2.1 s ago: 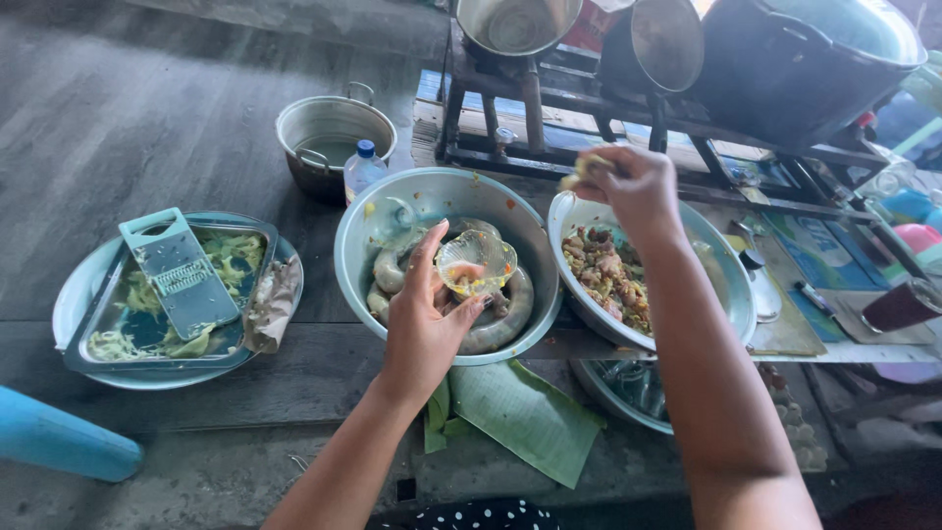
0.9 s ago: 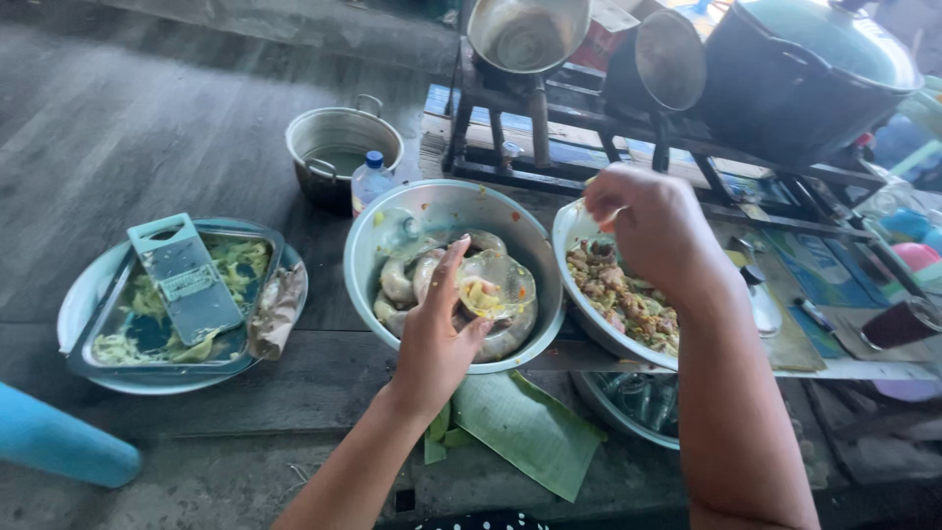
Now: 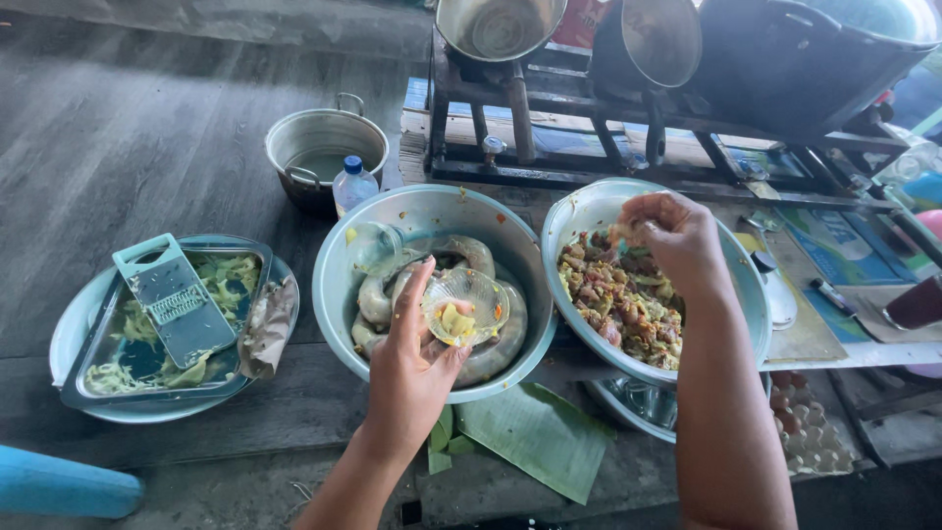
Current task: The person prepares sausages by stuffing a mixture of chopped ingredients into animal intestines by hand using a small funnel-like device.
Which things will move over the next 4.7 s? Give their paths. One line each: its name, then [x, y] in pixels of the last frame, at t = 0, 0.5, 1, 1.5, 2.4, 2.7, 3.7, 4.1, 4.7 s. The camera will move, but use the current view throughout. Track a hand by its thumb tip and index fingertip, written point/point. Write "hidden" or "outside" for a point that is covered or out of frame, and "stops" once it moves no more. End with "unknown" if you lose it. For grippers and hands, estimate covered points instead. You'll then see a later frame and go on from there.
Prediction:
clear plastic bottle-top funnel: [465, 306] [466, 309] [465, 305] [457, 314] [463, 317] [476, 311] [461, 147] [406, 79] hidden
long stuffed sausage casing: [483, 350] [484, 353] [476, 350] [471, 356] [476, 361] [472, 351] [439, 333] [419, 325] [430, 312]
left hand: [467, 341]/[427, 261] [468, 345]/[430, 263] [466, 342]/[427, 259] [472, 348]/[431, 265] [478, 345]/[445, 261] [489, 327]/[452, 232] [478, 197]/[435, 79] [426, 144]/[376, 31] unknown
right hand: [632, 223]/[621, 212] [621, 273]/[590, 251] [610, 215]/[604, 202] [479, 307]/[466, 292] [506, 335]/[468, 324] [525, 336]/[457, 289] [469, 239]/[441, 233] [434, 293]/[415, 287] [473, 240]/[472, 265]

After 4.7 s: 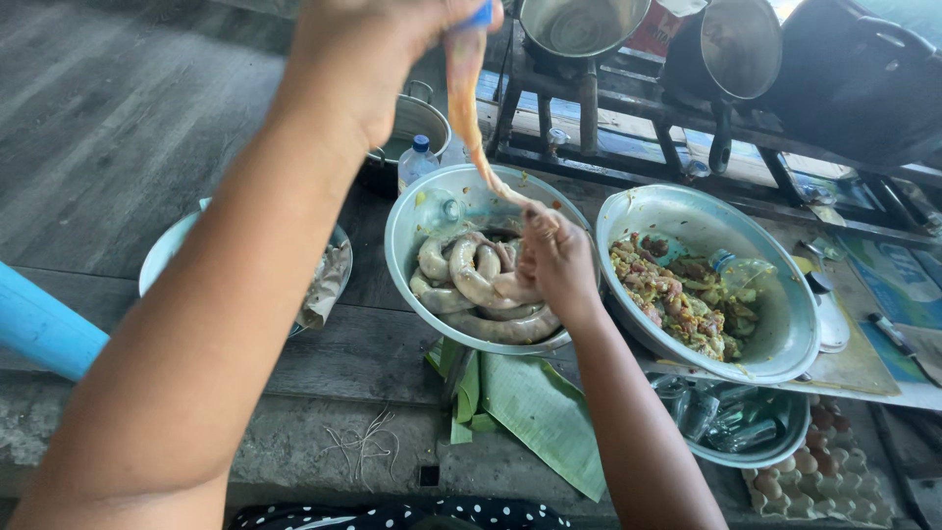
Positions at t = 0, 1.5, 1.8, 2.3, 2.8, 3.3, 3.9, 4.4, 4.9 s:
clear plastic bottle-top funnel: hidden [469, 238] [473, 241] [471, 247] [471, 248] [468, 238] [462, 238] [480, 245] [504, 262]
long stuffed sausage casing: [483, 280] [522, 284] [525, 285] [525, 287] [521, 288] [523, 289] [517, 287] [522, 297] [528, 318]
right hand: [532, 216]/[527, 241] [651, 250]/[635, 237] [620, 294]/[597, 262] [674, 242]/[663, 231] [621, 302]/[597, 281] [553, 137]/[552, 121] [780, 165]/[781, 157] [544, 247]/[544, 244] [587, 305]/[571, 292]

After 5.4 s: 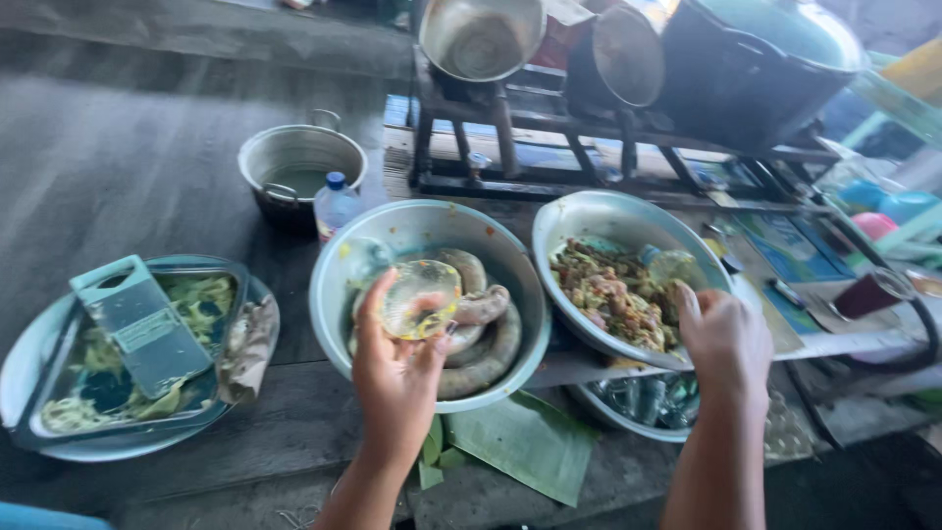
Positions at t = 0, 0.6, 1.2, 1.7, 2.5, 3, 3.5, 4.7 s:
clear plastic bottle-top funnel: [419, 299] [402, 296] [475, 170] [442, 288] [454, 314] [436, 314] [455, 313] [437, 298]
long stuffed sausage casing: [474, 331] [468, 329] [459, 322] [465, 337] [456, 365] [452, 359] [460, 362] [461, 347]
left hand: [446, 332]/[398, 270] [431, 331]/[381, 272] [488, 225]/[451, 159] [451, 330]/[425, 265] [451, 348]/[419, 274] [455, 347]/[420, 267] [457, 338]/[423, 258] [446, 330]/[405, 263]
right hand: [673, 286]/[688, 292] [654, 258]/[654, 246] [628, 247]/[611, 225] [638, 252]/[623, 240] [479, 314]/[447, 292] [465, 331]/[446, 329] [511, 336]/[455, 307] [620, 250]/[615, 241]

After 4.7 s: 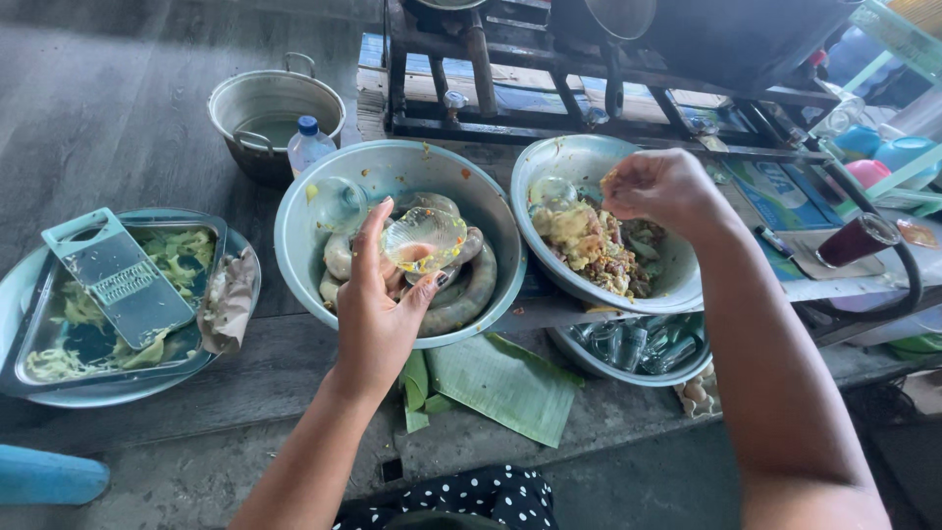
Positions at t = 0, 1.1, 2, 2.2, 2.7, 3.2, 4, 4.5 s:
clear plastic bottle-top funnel: [424, 240] [439, 257] [440, 252] [445, 242] [425, 241] [429, 247] [432, 263] [432, 274]
long stuffed sausage casing: [449, 290] [451, 301] [456, 296] [460, 285] [456, 286] [460, 290] [360, 261] [361, 263]
left hand: [434, 274]/[389, 203] [451, 289]/[408, 204] [446, 285]/[401, 205] [451, 274]/[410, 200] [437, 276]/[402, 211] [440, 280]/[402, 214] [441, 295]/[400, 218] [442, 301]/[408, 224]
right hand: [614, 198]/[609, 189] [445, 254]/[431, 244] [521, 169]/[496, 153] [703, 62]/[718, 37] [537, 124]/[528, 105] [642, 247]/[630, 233] [450, 260]/[433, 244] [469, 281]/[434, 287]

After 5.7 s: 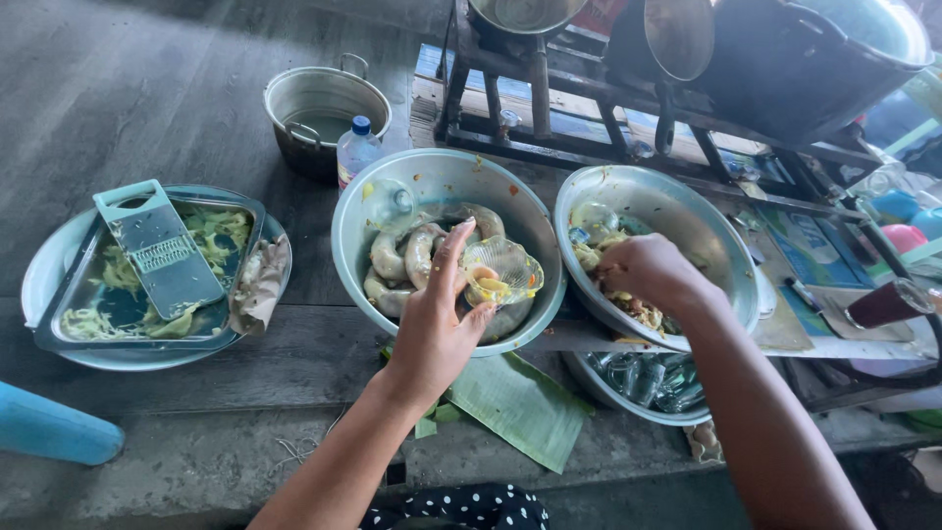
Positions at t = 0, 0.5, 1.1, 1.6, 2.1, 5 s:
long stuffed sausage casing: [424, 258] [422, 259] [421, 259] [418, 261] [416, 265] [476, 268]
left hand: [493, 307]/[468, 223] [493, 305]/[468, 221] [494, 308]/[468, 224] [494, 313]/[482, 234] [491, 318]/[470, 231] outside
right hand: [616, 282]/[611, 271] [672, 217]/[678, 200] [522, 277]/[503, 250] [553, 314]/[491, 315] [545, 324]/[483, 303] [574, 154]/[565, 178]

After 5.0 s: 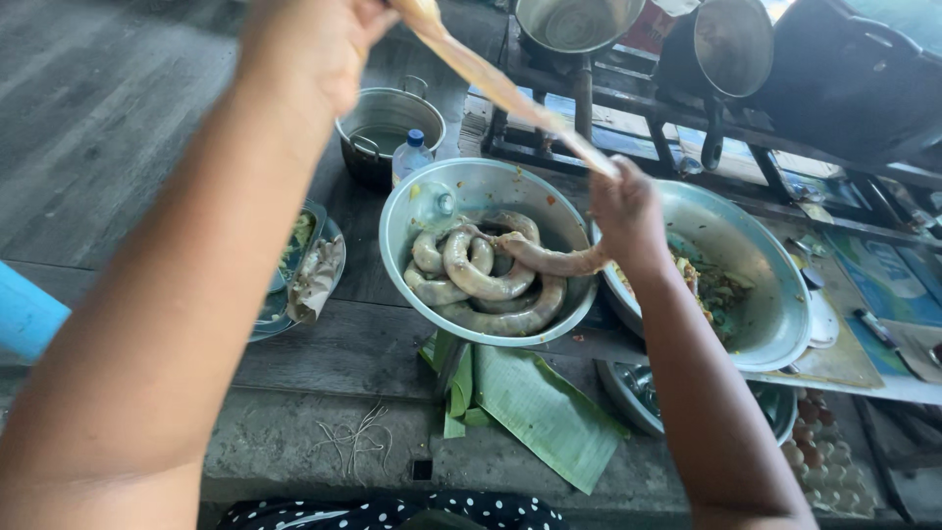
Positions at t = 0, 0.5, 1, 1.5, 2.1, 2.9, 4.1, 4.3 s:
clear plastic bottle-top funnel: hidden [356, 19] [461, 150] [535, 179] [522, 46] [479, 29] [535, 119] [544, 120]
left hand: outside [375, 37]/outside [463, 181]/[439, 107] [515, 219]/[543, 150] [518, 96]/[520, 34] [497, 11]/[512, 22] [528, 166]/[523, 83] [536, 169]/[531, 86]
right hand: [600, 168]/[592, 191] [630, 167]/[609, 192] [563, 220]/[540, 208] [602, 75]/[588, 79] [542, 218]/[527, 210] [577, 156]/[574, 187] [476, 258]/[469, 234] [518, 172]/[512, 152]

